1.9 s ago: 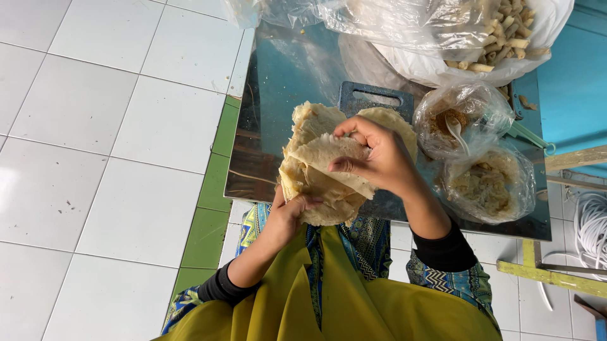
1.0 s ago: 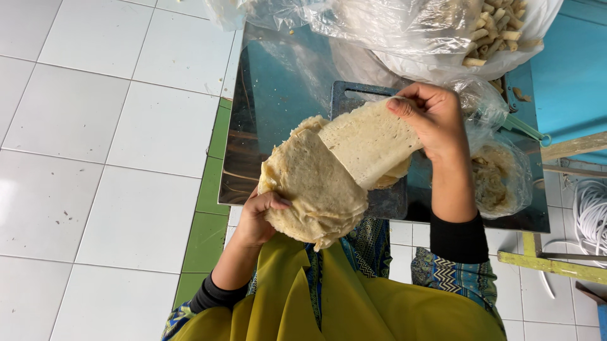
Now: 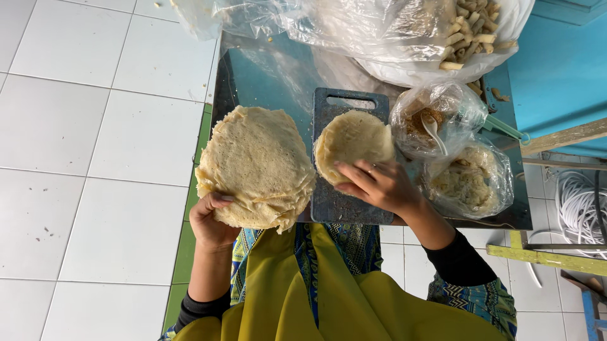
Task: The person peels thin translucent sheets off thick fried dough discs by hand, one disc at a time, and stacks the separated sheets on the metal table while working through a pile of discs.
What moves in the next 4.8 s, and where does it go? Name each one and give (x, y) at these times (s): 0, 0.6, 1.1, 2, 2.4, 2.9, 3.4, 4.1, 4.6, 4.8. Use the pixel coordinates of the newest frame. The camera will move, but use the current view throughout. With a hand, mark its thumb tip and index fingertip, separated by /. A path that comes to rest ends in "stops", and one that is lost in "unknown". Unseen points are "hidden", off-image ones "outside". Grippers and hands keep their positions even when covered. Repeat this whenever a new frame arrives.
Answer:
thick stack of round dough wrappers: (255, 169) (252, 166) (260, 167) (270, 183) (260, 171) (269, 173) (270, 176) (297, 213) (291, 219) (294, 219)
thin translucent dough sheet: (355, 147) (352, 152) (353, 151) (281, 164) (271, 159) (277, 163) (280, 167) (314, 210) (322, 215) (316, 215)
left hand: (219, 200)/(226, 196) (220, 197)/(227, 194) (237, 206)/(238, 178) (175, 204)/(253, 161) (270, 214)/(262, 172) (285, 211)/(271, 172) (289, 215)/(280, 189) (297, 263)/(300, 230) (290, 266)/(293, 215) (293, 265)/(297, 224)
right hand: (344, 182)/(344, 165) (385, 140)/(392, 137) (383, 142)/(398, 131) (314, 194)/(310, 187) (300, 203)/(296, 195) (303, 199)/(300, 194) (306, 198)/(307, 192) (319, 256)/(303, 236) (319, 195)/(322, 190) (302, 233)/(311, 204)

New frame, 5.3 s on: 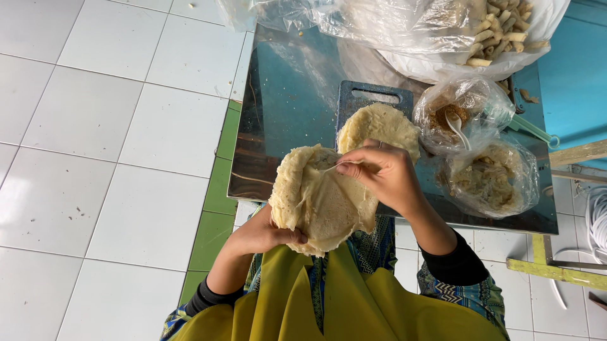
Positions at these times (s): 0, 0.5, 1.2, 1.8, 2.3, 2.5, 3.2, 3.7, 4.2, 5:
thick stack of round dough wrappers: (316, 199) (313, 195) (302, 181) (304, 181) (297, 176) (295, 178) (287, 153) (316, 166) (277, 166) (277, 155)
thin translucent dough sheet: (347, 189) (352, 183) (353, 172) (350, 168) (359, 166) (375, 170) (424, 169) (396, 142) (450, 116) (380, 142)
thin translucent dough sheet: hidden hidden hidden hidden hidden hidden (357, 168) (336, 156) (298, 158) (292, 148)
left hand: (303, 240)/(309, 193) (302, 233)/(309, 203) (297, 223)/(300, 202) (298, 223)/(299, 201) (284, 215)/(289, 202) (274, 211)/(284, 198) (287, 181)/(282, 158) (322, 181)/(313, 153) (261, 183)/(261, 151) (268, 172)/(258, 143)
right hand: (340, 169)/(341, 162) (335, 168)/(344, 157) (336, 162)/(347, 150) (339, 143)/(350, 143) (356, 158)/(360, 150) (373, 154)/(374, 149) (400, 156)/(405, 143) (376, 121)/(376, 113) (452, 101)/(451, 91) (389, 115)/(385, 105)

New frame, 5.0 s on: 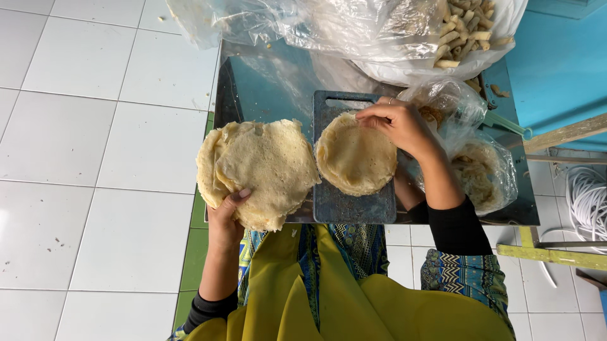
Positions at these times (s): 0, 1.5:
thin translucent dough sheet: (358, 152) (349, 180)
thin translucent dough sheet: (268, 167) (350, 138)
left hand: (245, 195)/(232, 164) (257, 201)/(244, 177)
right hand: (364, 124)/(359, 114) (388, 119)/(377, 110)

